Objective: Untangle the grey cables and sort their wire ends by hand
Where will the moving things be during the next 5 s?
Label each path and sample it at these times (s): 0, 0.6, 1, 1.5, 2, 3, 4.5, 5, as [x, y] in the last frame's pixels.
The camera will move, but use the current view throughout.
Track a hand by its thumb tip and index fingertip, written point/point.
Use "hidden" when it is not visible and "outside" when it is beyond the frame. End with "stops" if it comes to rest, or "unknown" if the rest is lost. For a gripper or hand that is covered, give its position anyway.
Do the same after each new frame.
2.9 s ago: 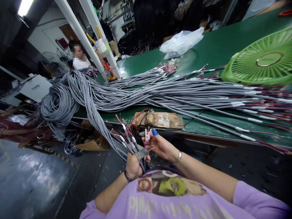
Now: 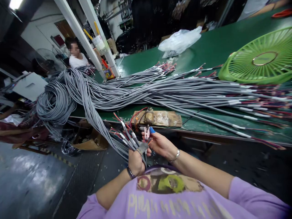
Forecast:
bunch of grey cables with coloured wire ends: [130, 142] [130, 147] [128, 144] [131, 143] [131, 147] [128, 147] [134, 140] [136, 139]
left hand: [146, 143]/[148, 148] [146, 147]/[148, 152] [145, 146]/[147, 151] [147, 143]/[148, 149] [146, 147]/[148, 153] [143, 146]/[144, 154] [148, 144]/[150, 146] [149, 143]/[151, 148]
right hand: [149, 129]/[141, 133] [155, 135]/[147, 140] [149, 128]/[146, 134] [148, 124]/[145, 130] [152, 142]/[147, 145] [149, 147]/[152, 152] [149, 127]/[146, 131] [150, 127]/[144, 132]

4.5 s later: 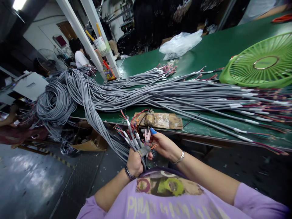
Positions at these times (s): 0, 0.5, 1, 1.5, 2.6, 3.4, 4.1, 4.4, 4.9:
bunch of grey cables with coloured wire ends: [134, 142] [136, 142] [135, 143] [135, 144] [133, 144] [132, 150] [130, 149] [127, 148] [129, 145]
left hand: [149, 146]/[151, 148] [150, 146]/[152, 150] [150, 148]/[150, 153] [150, 147]/[151, 153] [148, 145]/[149, 152] [148, 152]/[148, 155] [146, 151]/[147, 156] [143, 150]/[145, 155] [145, 145]/[146, 151]
right hand: [150, 129]/[147, 133] [150, 130]/[144, 134] [150, 130]/[144, 134] [150, 129]/[146, 134] [150, 128]/[141, 134] [144, 151]/[147, 153] [147, 145]/[151, 149] [152, 133]/[150, 139] [151, 128]/[145, 136]

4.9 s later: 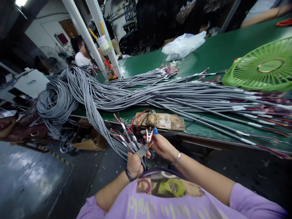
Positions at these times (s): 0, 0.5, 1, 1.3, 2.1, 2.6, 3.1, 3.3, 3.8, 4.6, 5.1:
bunch of grey cables with coloured wire ends: [130, 145] [131, 145] [135, 150] [135, 150] [129, 145] [133, 150] [135, 150] [136, 149] [129, 148] [134, 142] [137, 149]
left hand: [146, 145]/[147, 151] [147, 147]/[148, 153] [151, 154]/[151, 158] [151, 153]/[151, 159] [145, 149]/[148, 156] [149, 153]/[151, 160] [151, 157]/[151, 163] [153, 159]/[153, 163] [147, 152]/[147, 158] [149, 145]/[149, 154] [152, 155]/[151, 161]
right hand: [153, 128]/[147, 137] [154, 126]/[147, 134] [150, 151]/[151, 154] [149, 151]/[151, 154] [153, 129]/[148, 138] [153, 147]/[151, 151] [151, 152]/[150, 153] [147, 151]/[149, 153] [151, 142]/[152, 148] [151, 127]/[148, 134] [150, 154]/[151, 156]

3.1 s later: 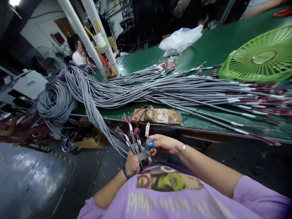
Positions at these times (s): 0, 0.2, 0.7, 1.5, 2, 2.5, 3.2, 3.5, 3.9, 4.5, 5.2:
bunch of grey cables with coloured wire ends: [134, 144] [135, 144] [129, 143] [133, 137] [136, 144] [128, 145] [129, 140] [132, 138] [133, 138] [130, 140] [131, 143]
left hand: [149, 150]/[150, 156] [151, 152]/[151, 156] [145, 146]/[145, 151] [147, 139]/[147, 147] [150, 149]/[150, 154] [144, 145]/[145, 152] [145, 141]/[147, 148] [147, 139]/[149, 147] [148, 140]/[150, 148] [146, 140]/[148, 147] [146, 143]/[149, 151]
right hand: [149, 145]/[149, 147] [146, 144]/[148, 147] [150, 136]/[151, 142] [149, 122]/[146, 129] [148, 147]/[150, 149] [146, 145]/[149, 148] [149, 127]/[148, 134] [151, 123]/[146, 132] [151, 122]/[145, 128] [151, 125]/[148, 132] [150, 133]/[148, 140]

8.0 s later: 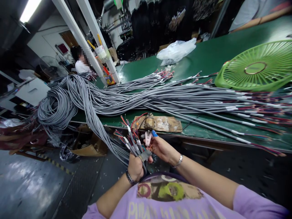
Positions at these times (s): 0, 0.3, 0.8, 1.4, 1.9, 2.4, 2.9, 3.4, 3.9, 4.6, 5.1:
bunch of grey cables with coloured wire ends: [134, 147] [129, 150] [132, 148] [127, 152] [129, 149] [132, 149] [127, 151] [127, 152] [132, 151] [124, 151] [130, 152]
left hand: [150, 149]/[152, 156] [146, 151]/[148, 158] [147, 148]/[149, 154] [143, 150]/[145, 157] [144, 147]/[146, 155] [147, 148]/[147, 156] [141, 150]/[145, 155] [141, 154]/[143, 156] [149, 160]/[149, 156] [138, 152]/[140, 152] [145, 155]/[147, 153]

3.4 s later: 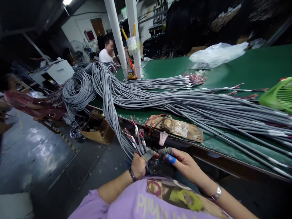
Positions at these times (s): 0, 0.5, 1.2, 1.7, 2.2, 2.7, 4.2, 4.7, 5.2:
bunch of grey cables with coloured wire ends: [139, 145] [146, 145] [136, 143] [141, 146] [149, 150] [140, 149] [141, 148] [138, 144] [141, 147]
left hand: [153, 151]/[154, 153] [161, 158]/[161, 155] [150, 147]/[151, 148] [157, 152]/[158, 151] [163, 162]/[161, 162] [154, 153]/[155, 161] [156, 154]/[156, 158] [155, 151]/[155, 159] [157, 154]/[157, 160]
right hand: [166, 156]/[160, 155] [153, 151]/[156, 150] [159, 159]/[158, 161] [155, 163]/[157, 161] [157, 155]/[159, 157] [158, 151]/[159, 156] [155, 152]/[158, 155] [163, 148]/[160, 154] [158, 149]/[160, 153]

